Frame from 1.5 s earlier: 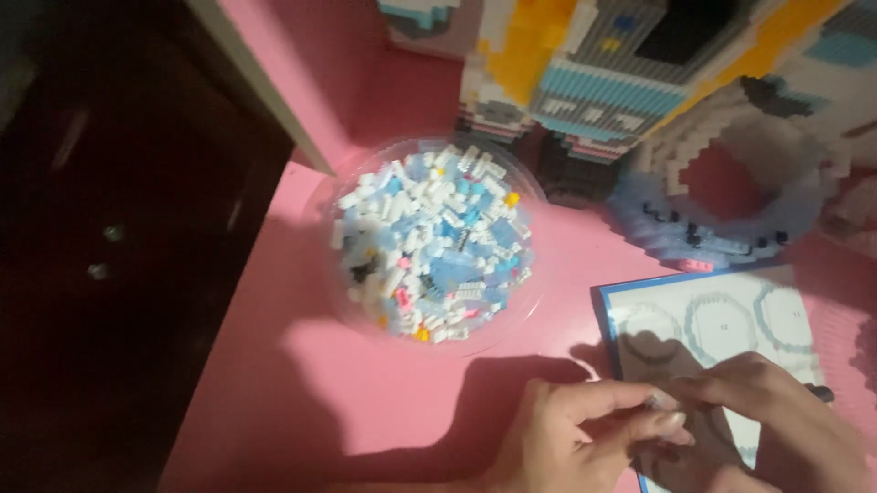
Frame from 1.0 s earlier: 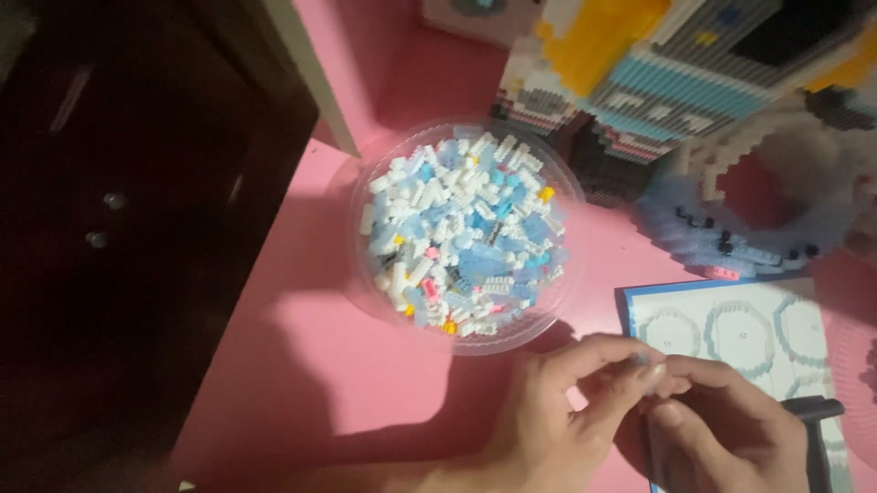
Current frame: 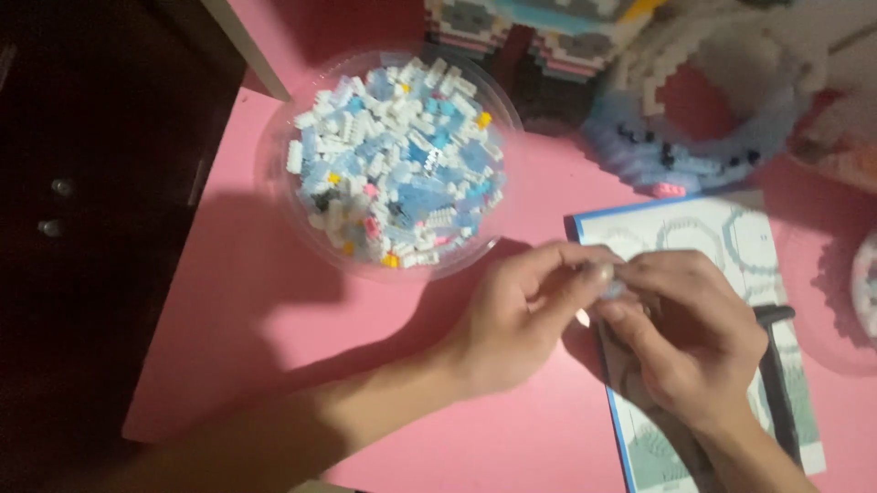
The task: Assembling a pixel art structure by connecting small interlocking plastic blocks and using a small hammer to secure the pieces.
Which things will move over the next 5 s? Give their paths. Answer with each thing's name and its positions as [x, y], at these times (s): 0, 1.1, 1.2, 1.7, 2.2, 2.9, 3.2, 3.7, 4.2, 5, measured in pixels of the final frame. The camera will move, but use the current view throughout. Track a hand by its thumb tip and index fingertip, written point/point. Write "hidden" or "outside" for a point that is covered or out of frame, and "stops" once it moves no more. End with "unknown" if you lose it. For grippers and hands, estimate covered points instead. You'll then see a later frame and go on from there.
translucent light blue block: [614, 289] [639, 304] [635, 297] [634, 292] [615, 289] [633, 300] [614, 303] [624, 310] [634, 318] [621, 316]
translucent light blue block: [599, 270] [604, 289] [605, 287] [600, 284] [603, 287] [614, 280] [604, 288] [603, 296] [608, 311] [605, 310]
left hand: [601, 275]/[617, 266] [606, 303]/[598, 299] [608, 300]/[604, 301] [602, 294]/[593, 295] [612, 299]/[604, 302] [602, 277]/[621, 281] [600, 275]/[614, 268] [604, 301]/[606, 282] [610, 323]/[609, 315] [620, 331]/[610, 315]
right hand: [607, 307]/[625, 276] [634, 308]/[645, 309] [628, 302]/[641, 305] [631, 297]/[650, 318] [628, 300]/[626, 304] [651, 295]/[637, 295] [635, 303]/[622, 299] [647, 308]/[631, 307] [653, 313]/[638, 313] [640, 308]/[631, 318]

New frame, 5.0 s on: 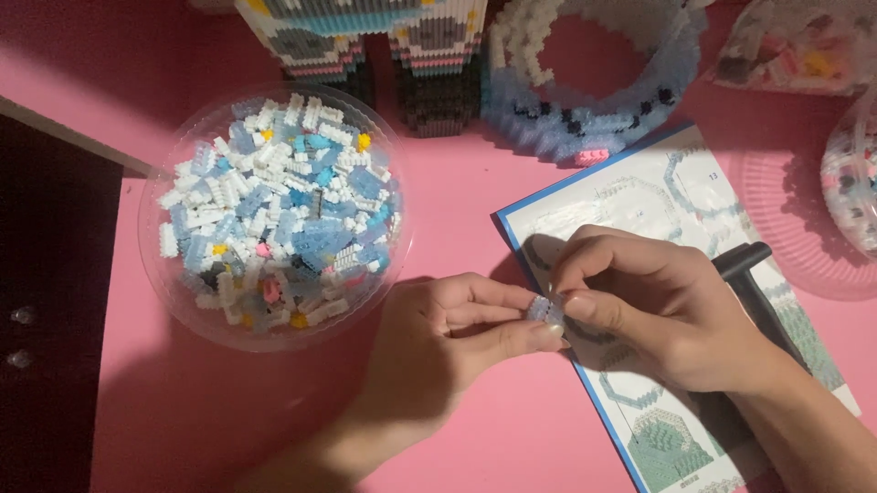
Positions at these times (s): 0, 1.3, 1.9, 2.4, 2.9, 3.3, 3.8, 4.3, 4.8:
translucent light blue block: [555, 312] [554, 304] [537, 291] [540, 310] [540, 313] stops
translucent light blue block: [540, 310] [529, 302] [521, 285] [530, 302] [536, 310] [538, 316] hidden hidden hidden
left hand: [556, 331]/[551, 312] [521, 289]/[550, 284] [525, 293]/[537, 269] [534, 302]/[547, 287] [523, 305]/[537, 282] stops
right hand: [571, 299]/[567, 311] [569, 292]/[562, 306] [546, 308]/[545, 271] [541, 344]/[539, 292] [544, 338]/[550, 293] [558, 349]/[553, 291] [549, 345]/[555, 296] stops

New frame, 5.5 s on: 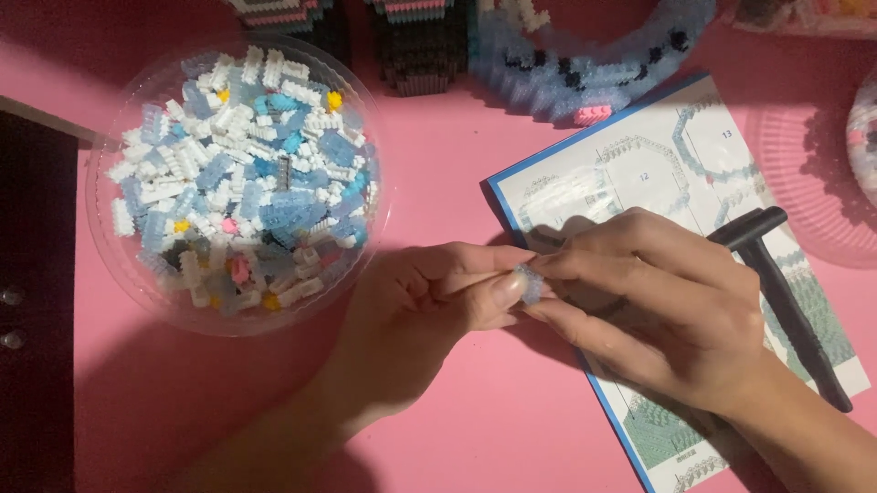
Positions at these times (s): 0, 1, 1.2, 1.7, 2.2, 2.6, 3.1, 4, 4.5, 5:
translucent light blue block: [529, 285] [536, 293] [535, 303] [534, 325] [533, 346] [537, 323] [542, 298] [533, 307] stops
left hand: [513, 283]/[536, 259] [543, 306]/[564, 322] [537, 314]/[537, 337] [534, 341]/[518, 352] [508, 352]/[510, 328] [515, 355]/[521, 328] [477, 306]/[478, 340] unknown
right hand: [532, 308]/[541, 262] [531, 319]/[553, 288] [530, 333]/[542, 288] [563, 333]/[546, 313] [563, 349]/[549, 315] [600, 364]/[571, 312] [548, 291]/[556, 282] [534, 353]/[520, 275] [516, 331]/[522, 267] [303, 229]/[284, 197]

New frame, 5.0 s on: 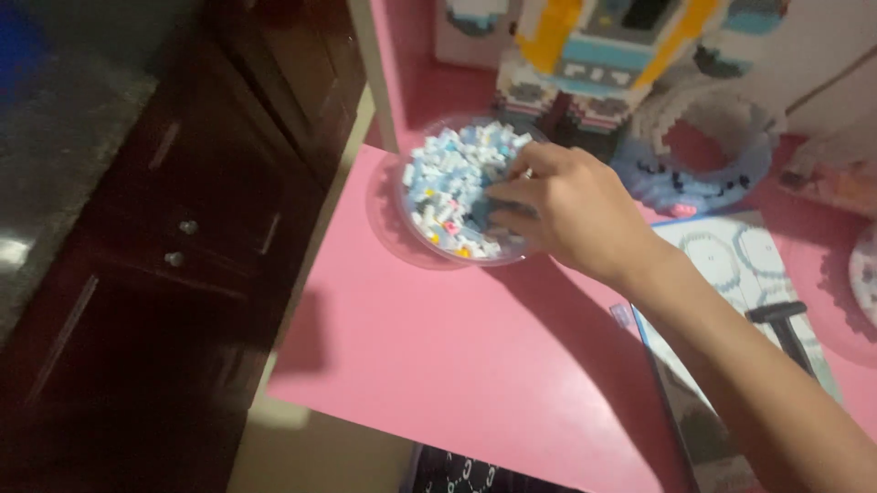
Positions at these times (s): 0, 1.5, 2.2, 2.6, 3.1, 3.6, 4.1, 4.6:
small translucent light blue block piece: hidden [742, 274] [683, 267] [687, 265] [680, 268] [684, 274] [690, 281] [686, 285]
right hand: [495, 220]/[490, 200] [709, 276]/[692, 258] [689, 277]/[681, 273] [694, 271]/[680, 266] [688, 277]/[694, 248] [695, 288]/[701, 255] [701, 295]/[704, 260] [692, 299]/[702, 273]

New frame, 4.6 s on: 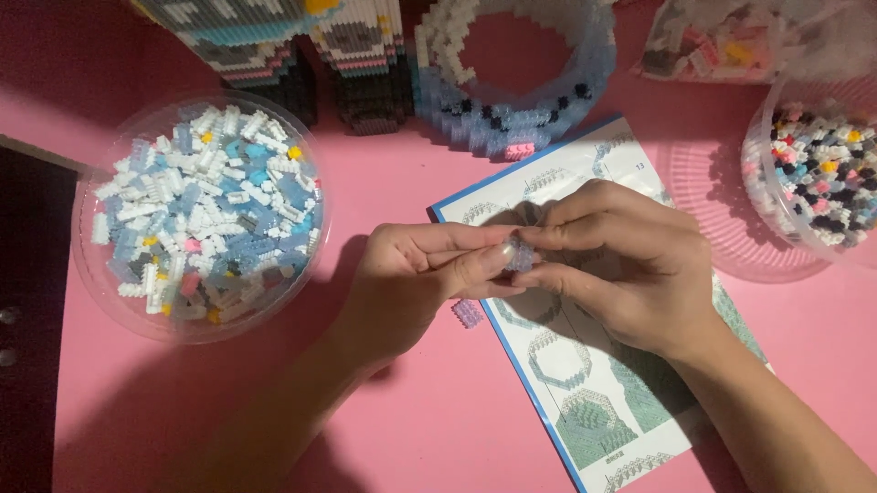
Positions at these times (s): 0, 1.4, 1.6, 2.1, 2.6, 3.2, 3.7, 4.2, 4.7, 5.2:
small translucent light blue block piece: [519, 255] [518, 256] [520, 257] [518, 255] [517, 257] [507, 249] [503, 248] [460, 202] [464, 201] [473, 210]
left hand: [498, 253]/[513, 233] [498, 255]/[514, 236] [498, 257]/[513, 236] [499, 253]/[516, 236] [503, 250]/[516, 235] [516, 265]/[528, 263] [509, 261]/[515, 255] [469, 212]/[467, 212] [469, 218]/[475, 201] [471, 217]/[487, 219]
right hand: [524, 278]/[530, 238] [524, 279]/[530, 235] [524, 279]/[531, 238] [524, 276]/[529, 237] [519, 269]/[526, 238] [507, 275]/[519, 240] [503, 280]/[513, 235] [462, 356]/[496, 262] [481, 355]/[461, 314] [485, 331]/[487, 294]

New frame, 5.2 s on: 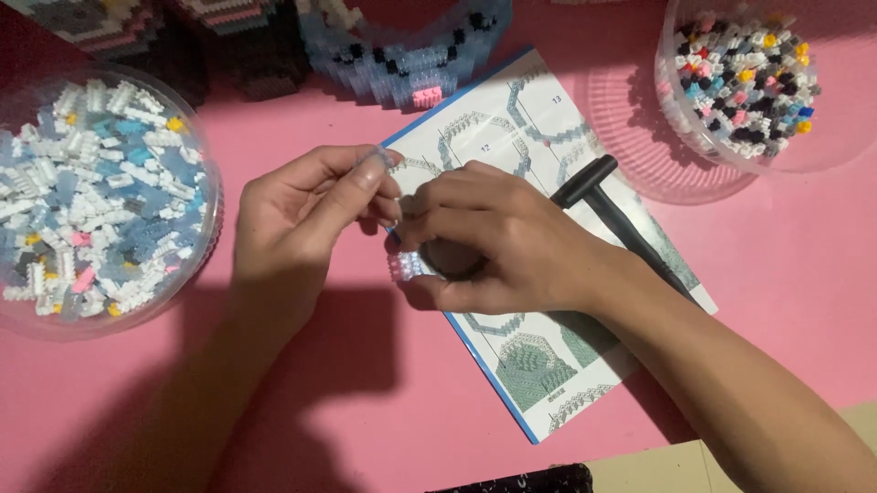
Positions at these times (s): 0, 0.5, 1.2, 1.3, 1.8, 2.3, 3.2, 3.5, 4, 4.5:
translucent light blue block: [406, 264] [444, 214] [444, 210] [445, 211] [447, 187] [439, 196] stops
small translucent light blue block piece: [375, 159] [391, 169] [394, 177] [396, 175] [407, 189] [418, 194] stops
left hand: [370, 166]/[396, 167] [383, 174]/[413, 177] [389, 179]/[419, 172] [390, 180]/[420, 170] [397, 185]/[417, 179] [408, 192]/[430, 191] stops
right hand: [406, 284]/[404, 246] [450, 223]/[446, 198] [442, 235]/[440, 193] [445, 231]/[442, 191] [436, 208]/[445, 166] [434, 219]/[434, 173] [431, 215]/[435, 172] stops

